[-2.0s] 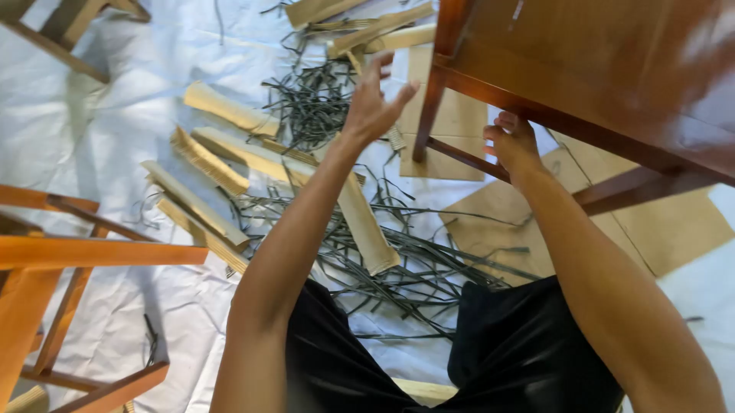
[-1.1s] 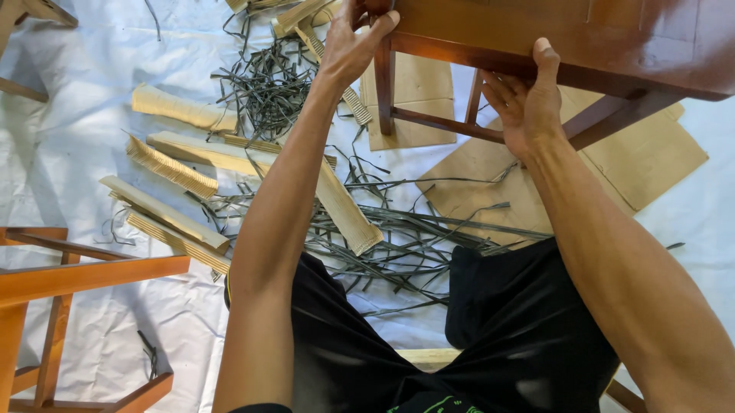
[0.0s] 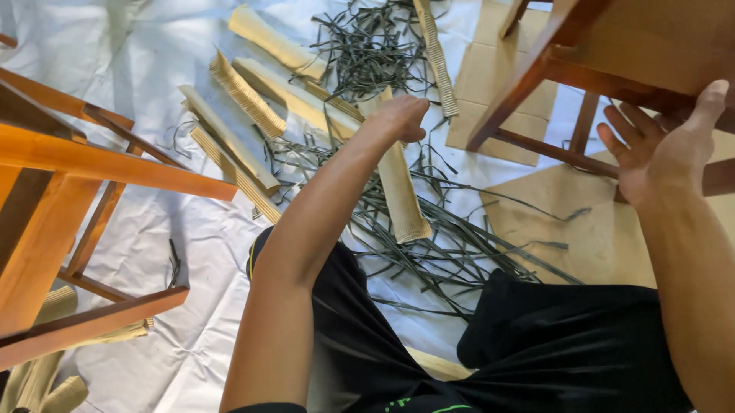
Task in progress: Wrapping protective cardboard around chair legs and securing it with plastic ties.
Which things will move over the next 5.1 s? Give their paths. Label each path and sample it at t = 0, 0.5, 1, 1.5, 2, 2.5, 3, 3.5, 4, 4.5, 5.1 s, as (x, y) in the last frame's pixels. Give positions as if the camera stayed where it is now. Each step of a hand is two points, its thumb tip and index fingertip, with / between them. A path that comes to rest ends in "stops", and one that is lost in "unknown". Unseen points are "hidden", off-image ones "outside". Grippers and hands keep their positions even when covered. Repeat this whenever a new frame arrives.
dark brown wooden chair: (643, 57) (640, 38) stops
curled corrugated cardboard sleeve: (397, 178) (397, 178) (384, 160) (377, 159) (384, 134) (456, 157) (501, 117) (527, 95) (506, 97) (487, 82) (489, 75)
bunch of long dark plastic ties: (425, 243) (425, 243) (425, 243) (425, 243) (425, 243) (425, 243) (425, 243) (425, 243) (393, 192) (393, 208) (388, 214)
left hand: (407, 132)/(409, 126) (429, 122)/(430, 99) (404, 190)/(400, 176) (401, 205)/(398, 201) (405, 216)/(409, 208) (421, 216)/(425, 217) (384, 188)/(387, 169) (413, 198)/(428, 170) (414, 208)/(407, 198) (381, 205)/(379, 192) (385, 189)/(384, 157)
right hand: (727, 91)/(669, 93) (605, 74)/(576, 78) (535, 72)/(530, 75) (523, 84)/(520, 86) (482, 156)/(491, 139) (456, 181)/(456, 152) (480, 143)/(499, 117) (515, 137)/(530, 119) (509, 132)/(524, 115) (486, 109)/(513, 89) (484, 99)/(513, 84)

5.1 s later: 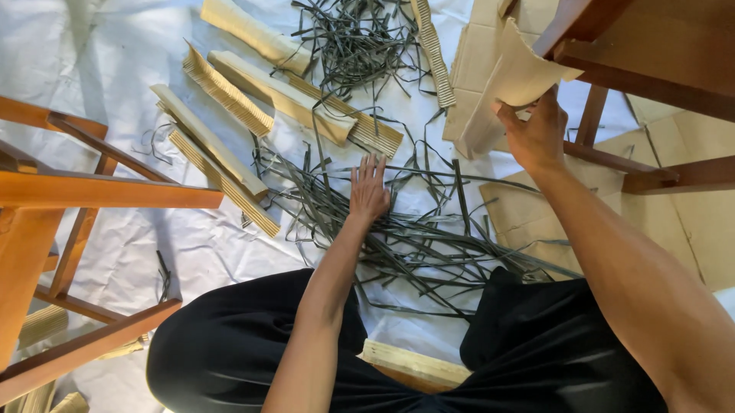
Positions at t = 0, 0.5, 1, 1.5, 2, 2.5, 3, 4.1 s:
dark brown wooden chair: (655, 55) (655, 55) (655, 55) (655, 55) outside (734, 52) (713, 59) (673, 30)
curled corrugated cardboard sleeve: (508, 89) (506, 87) (495, 86) (491, 102) (497, 99) (493, 102) (492, 99) (452, 24)
bunch of long dark plastic ties: (390, 232) (393, 236) (426, 239) stops
left hand: (385, 189)/(383, 156) (398, 242)/(388, 224) (479, 116)/(458, 54) (498, 67)/(504, 12) (507, 75)/(516, 11) (508, 83)/(500, 32) (505, 66)/(502, 19) outside
right hand: (497, 102)/(530, 83) (493, 109)/(517, 96) (490, 99)/(525, 82) (684, 112)/(675, 98) outside outside outside outside

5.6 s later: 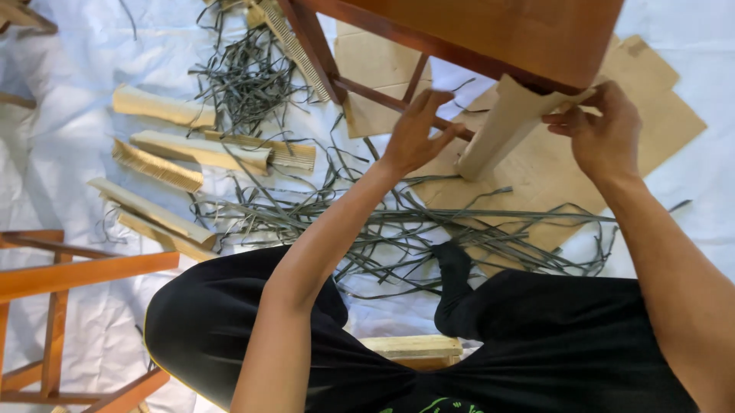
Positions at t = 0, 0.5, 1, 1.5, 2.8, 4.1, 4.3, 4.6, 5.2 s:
curled corrugated cardboard sleeve: (505, 126) (499, 123) (495, 121) (487, 121) (484, 133) (466, 137) (466, 137) (476, 134) (477, 132)
bunch of long dark plastic ties: (396, 233) (379, 256) (440, 245) stops
dark plastic tie strip: hidden hidden hidden (361, 129) (434, 159) (501, 126) (525, 121) (522, 143) (494, 164)
left hand: (461, 128)/(452, 98) (427, 292)/(408, 268) (347, 161)/(319, 166) (364, 141)/(365, 134) (433, 156)/(427, 155) (465, 119)/(469, 117) (466, 115)/(468, 118) (477, 124)/(467, 122) (472, 111)/(468, 96)
right hand: (572, 111)/(578, 101) (565, 120)/(578, 88) (519, 105)/(555, 72) (513, 106)/(549, 71) (502, 113)/(509, 100) (524, 136)/(518, 143) (553, 141)/(545, 151) (545, 133)/(539, 151) (520, 105)/(516, 117)

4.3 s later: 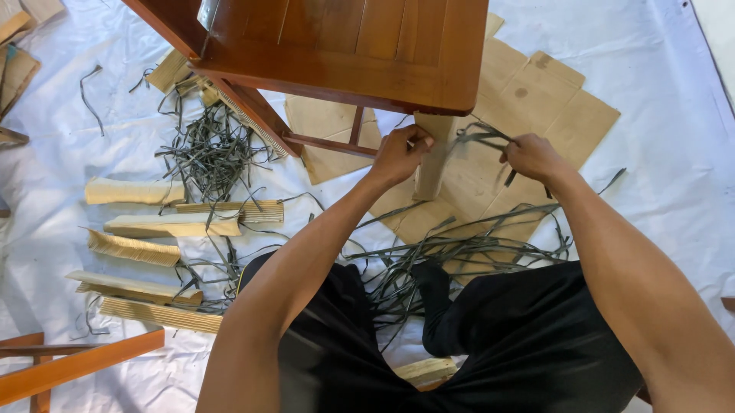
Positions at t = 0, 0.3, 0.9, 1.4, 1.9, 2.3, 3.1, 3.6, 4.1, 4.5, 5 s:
curled corrugated cardboard sleeve: (432, 157) (439, 154) (441, 152) (437, 150) (435, 151) (438, 148) (450, 143) (449, 143) (452, 137) (447, 156) (447, 156)
dark plastic tie strip: (480, 135) (482, 154) (461, 176) (456, 172) (451, 173) (451, 173) (455, 168) (455, 163) (469, 164) (454, 152) (459, 149)
left hand: (427, 139)/(430, 141) (438, 145)/(430, 144) (431, 135)/(426, 122) (421, 135)/(424, 116) (423, 128)/(422, 122) (423, 126)/(418, 125) (443, 155)/(442, 157) (449, 172)/(444, 170) (469, 163)/(461, 167) (445, 152)/(451, 144) (454, 143)/(454, 159)
right hand: (509, 147)/(505, 157) (501, 142)/(500, 158) (471, 123)/(471, 133) (443, 138)/(452, 122) (440, 144)/(442, 127) (441, 134)/(466, 135) (460, 149)/(465, 156) (461, 145)/(462, 140) (462, 155)/(451, 151) (458, 152)/(456, 152) (462, 150)/(461, 151)

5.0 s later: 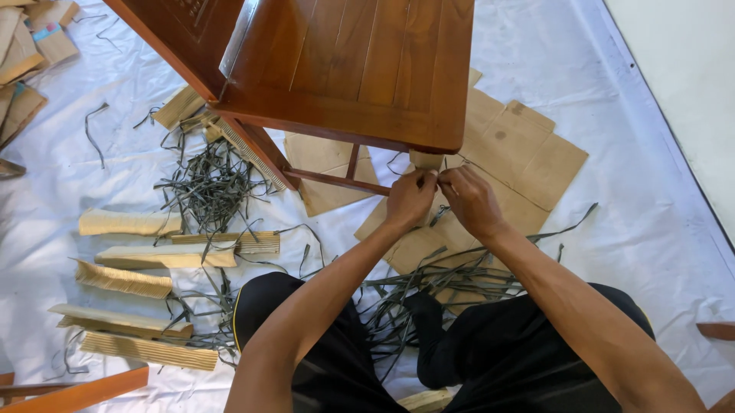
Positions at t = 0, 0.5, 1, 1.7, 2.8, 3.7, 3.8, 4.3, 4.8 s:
dark plastic tie strip: (438, 179) (432, 175) (431, 175) (433, 170) (429, 164) (428, 167) (428, 166) (440, 165) (446, 169)
left hand: (433, 174)/(433, 188) (426, 178)/(426, 178) (429, 179)/(425, 184) (415, 168)/(421, 174) (403, 169)/(408, 174) (405, 168)/(411, 174) (409, 167)/(413, 174) (436, 164)/(428, 164) (442, 168)/(438, 167)
right hand: (440, 180)/(439, 181) (442, 176)/(439, 172) (440, 174)/(439, 173) (446, 172)/(447, 172) (445, 168)/(446, 169) (447, 169)/(447, 167) (446, 171)/(446, 167) (443, 168)/(445, 169) (450, 170)/(449, 175)

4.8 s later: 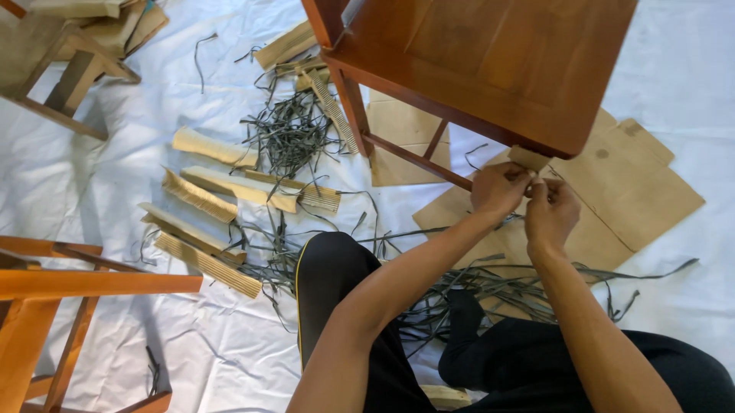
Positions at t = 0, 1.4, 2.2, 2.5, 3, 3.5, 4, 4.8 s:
left hand: (531, 177)/(525, 174) (537, 174)/(534, 174) (536, 175)/(531, 182) (532, 174)/(524, 177) (520, 174)/(515, 176) (517, 180)/(511, 182) (515, 181)/(509, 182) (521, 179)/(519, 177)
right hand: (541, 181)/(537, 185) (534, 178)/(529, 186) (529, 176)/(522, 184) (522, 183)/(518, 193) (516, 179)/(512, 192) (526, 181)/(518, 187) (529, 174)/(523, 182) (534, 176)/(524, 182)

